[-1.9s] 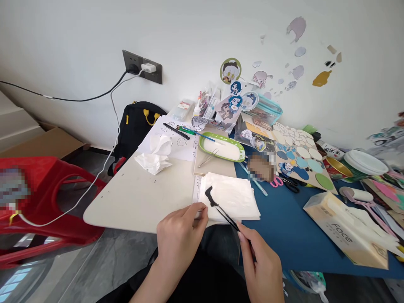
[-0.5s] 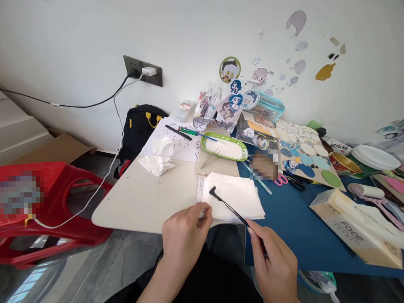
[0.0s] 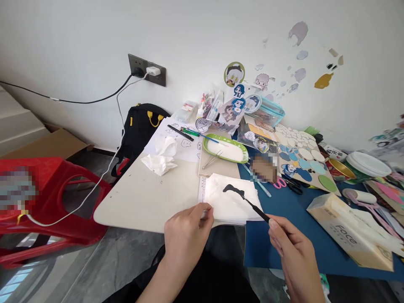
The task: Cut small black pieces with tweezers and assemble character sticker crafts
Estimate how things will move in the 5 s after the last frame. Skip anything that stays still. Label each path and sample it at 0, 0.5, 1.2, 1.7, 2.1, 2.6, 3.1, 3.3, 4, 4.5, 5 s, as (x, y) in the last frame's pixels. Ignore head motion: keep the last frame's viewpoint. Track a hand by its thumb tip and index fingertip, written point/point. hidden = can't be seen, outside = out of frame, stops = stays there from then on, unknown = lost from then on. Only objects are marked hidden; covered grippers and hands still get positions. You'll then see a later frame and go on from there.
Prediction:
black tweezers: (259, 211) (269, 215) (250, 228) (240, 224) (239, 220) (243, 221) (245, 220) (244, 220) (249, 222) (252, 226) (235, 226)
small black cutout piece: (233, 189) (238, 202) (225, 203) stops
left hand: (206, 209)/(208, 213) (204, 208)/(204, 203) (208, 209)/(206, 209) (207, 210)/(207, 213) stops
right hand: (270, 220)/(264, 218) (278, 213)/(275, 224) (260, 241)/(253, 231) (250, 236)/(243, 227) (249, 232)/(243, 224) (252, 232)/(246, 225) (252, 231)/(246, 223) (252, 230)/(246, 224) (258, 235)/(251, 228) (260, 241)/(254, 230) (246, 238)/(238, 230)

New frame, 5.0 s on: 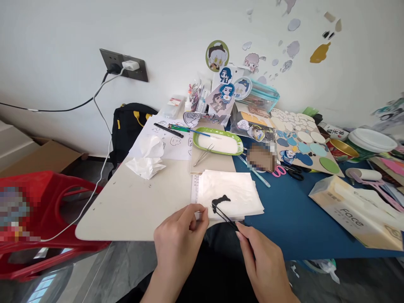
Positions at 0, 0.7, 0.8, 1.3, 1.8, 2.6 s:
black tweezers: (232, 224) (242, 218) (242, 218) (249, 222) (249, 225) (236, 226)
right hand: (243, 236)/(235, 228) (251, 230)/(244, 222) (252, 230)/(245, 223) (257, 236)/(250, 226) (254, 240)/(249, 227) (246, 242)/(243, 230)

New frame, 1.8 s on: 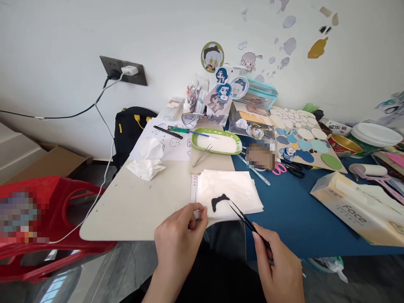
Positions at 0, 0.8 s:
black tweezers: (249, 224) (235, 226)

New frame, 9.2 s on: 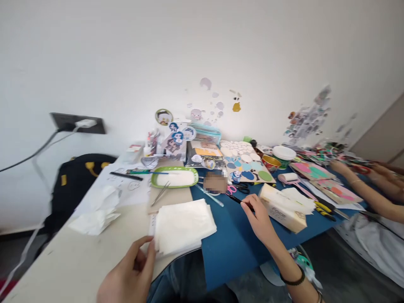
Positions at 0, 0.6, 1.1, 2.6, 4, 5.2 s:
black tweezers: (241, 202) (218, 216) (221, 196) (182, 185) (181, 192) (198, 184)
left hand: (152, 248)/(150, 246) (151, 246)/(151, 249) (149, 247)/(151, 249) (149, 249)/(140, 250) (146, 253)/(142, 255) (147, 253)/(143, 255)
right hand: (244, 202)/(243, 209) (222, 216)/(219, 217) (223, 202)/(223, 207) (187, 191)/(187, 194) (180, 194)/(188, 201) (197, 177)/(197, 187)

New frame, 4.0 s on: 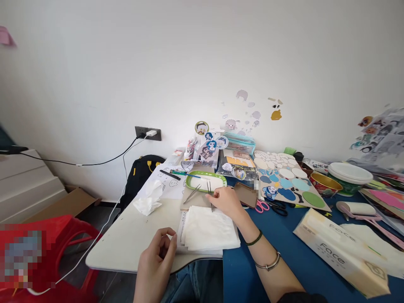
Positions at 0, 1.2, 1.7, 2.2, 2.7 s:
black tweezers: (210, 194) (226, 188) (229, 188) stops
left hand: (178, 237)/(175, 237) (178, 237)/(175, 238) (180, 189)/(175, 189) (186, 180)/(180, 185) (182, 180)/(178, 183)
right hand: (209, 195)/(216, 203) (226, 182)/(225, 192) (230, 182)/(230, 190) (226, 179)/(224, 184) (227, 182)/(227, 185)

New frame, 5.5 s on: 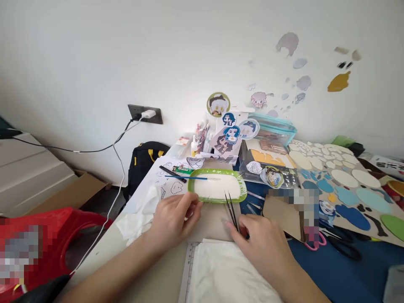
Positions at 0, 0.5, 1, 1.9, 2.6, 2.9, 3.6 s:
black tweezers: (234, 219) (231, 221) (231, 221) (234, 213) (223, 211) (214, 214) (208, 200)
silver tweezers: (199, 212) (199, 212) (199, 212) (204, 207) (214, 216) (206, 205) (205, 205)
right hand: (230, 223)/(248, 241) (245, 209)/(259, 228) (238, 215)/(249, 232) (231, 218)/(247, 235) (226, 223)/(234, 242) (218, 232)/(230, 241) (312, 242)/(300, 237)

